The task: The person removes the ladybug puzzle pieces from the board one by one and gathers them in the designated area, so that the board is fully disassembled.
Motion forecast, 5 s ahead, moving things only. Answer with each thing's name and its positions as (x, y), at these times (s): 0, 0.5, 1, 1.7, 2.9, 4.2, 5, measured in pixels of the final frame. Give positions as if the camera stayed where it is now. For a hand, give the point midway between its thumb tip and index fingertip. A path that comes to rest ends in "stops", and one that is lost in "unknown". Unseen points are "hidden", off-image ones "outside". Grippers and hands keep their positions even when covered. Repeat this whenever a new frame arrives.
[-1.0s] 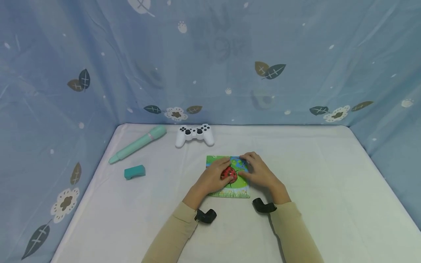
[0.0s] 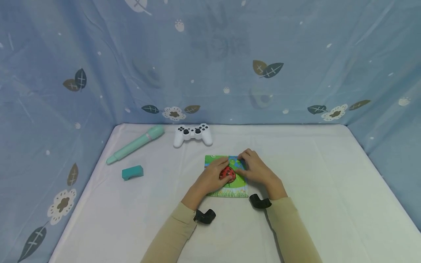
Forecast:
blue and green corner puzzle piece: (237, 162) (236, 162) (236, 162) (237, 163) (240, 161) (313, 160) (312, 161)
right hand: (238, 166) (239, 165) (239, 166) (239, 165) (244, 160) (318, 159) (296, 156)

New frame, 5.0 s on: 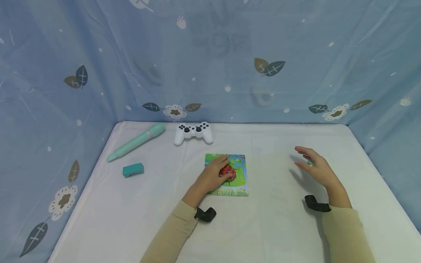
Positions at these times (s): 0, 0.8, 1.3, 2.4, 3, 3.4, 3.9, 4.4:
blue, green and red edge puzzle piece: hidden (226, 160) (226, 160) (225, 160) (226, 160) (226, 161) (226, 160) (254, 156)
left hand: (232, 168) (218, 165) (218, 166) unknown
right hand: (297, 155) (235, 161) (231, 165) (229, 162) (229, 162) (229, 163) (231, 161) (259, 157)

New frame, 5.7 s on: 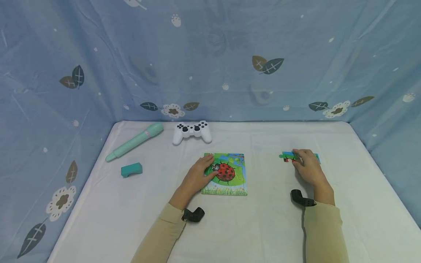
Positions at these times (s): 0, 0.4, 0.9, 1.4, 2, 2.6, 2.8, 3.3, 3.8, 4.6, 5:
green corner puzzle piece: (216, 159) (216, 159) (216, 159) (216, 159) (216, 159) (211, 160) (212, 160) (212, 160) (213, 159) (216, 159) (232, 155)
right hand: (297, 156) (293, 153) (266, 154) (222, 161) (217, 168) (217, 168) (216, 168) (216, 168) (217, 162) (220, 160) (237, 156)

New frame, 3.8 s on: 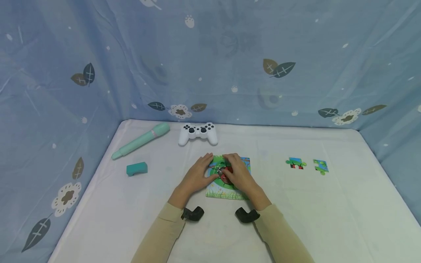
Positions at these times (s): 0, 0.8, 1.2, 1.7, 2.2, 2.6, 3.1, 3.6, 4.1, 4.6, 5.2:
green corner puzzle piece: (219, 161) (222, 161) (239, 158) (270, 157) (273, 159) stops
left hand: (217, 166) (217, 167) (218, 167) (217, 167) (217, 166) (217, 166) (218, 167) (225, 172) (235, 182) stops
right hand: (223, 164) (226, 163) (243, 159) (276, 158) (280, 159) (281, 159) (277, 157) (250, 172) (247, 178) (246, 179) (248, 175)

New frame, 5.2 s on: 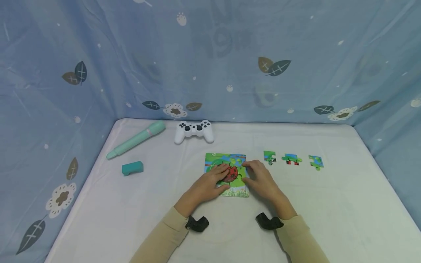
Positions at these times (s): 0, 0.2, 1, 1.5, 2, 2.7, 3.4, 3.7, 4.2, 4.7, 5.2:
red and light green edge puzzle piece: (239, 173) (241, 171) (280, 169) (313, 175) (321, 179) stops
left hand: (230, 179) (230, 179) (231, 179) (230, 179) (230, 179) (230, 180) (229, 177) (224, 175) stops
right hand: (243, 173) (246, 171) (286, 169) (321, 175) (329, 179) (330, 178) (315, 173) (290, 174) (242, 175) (227, 173) (227, 174)

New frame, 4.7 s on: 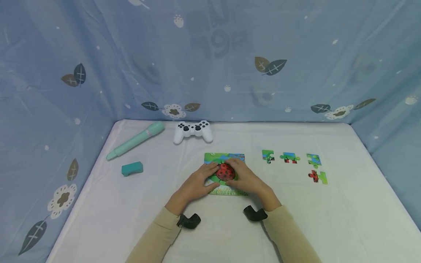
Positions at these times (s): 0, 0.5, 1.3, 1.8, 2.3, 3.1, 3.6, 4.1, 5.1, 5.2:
red black-spotted puzzle piece: (225, 172) (225, 171) (227, 169) (241, 163) (277, 168) (294, 171) (294, 171) (294, 171) (295, 168) (295, 168)
right hand: (226, 172) (226, 173) (227, 169) (241, 163) (280, 167) (299, 171) (300, 172) (300, 172) (275, 170) (268, 171)

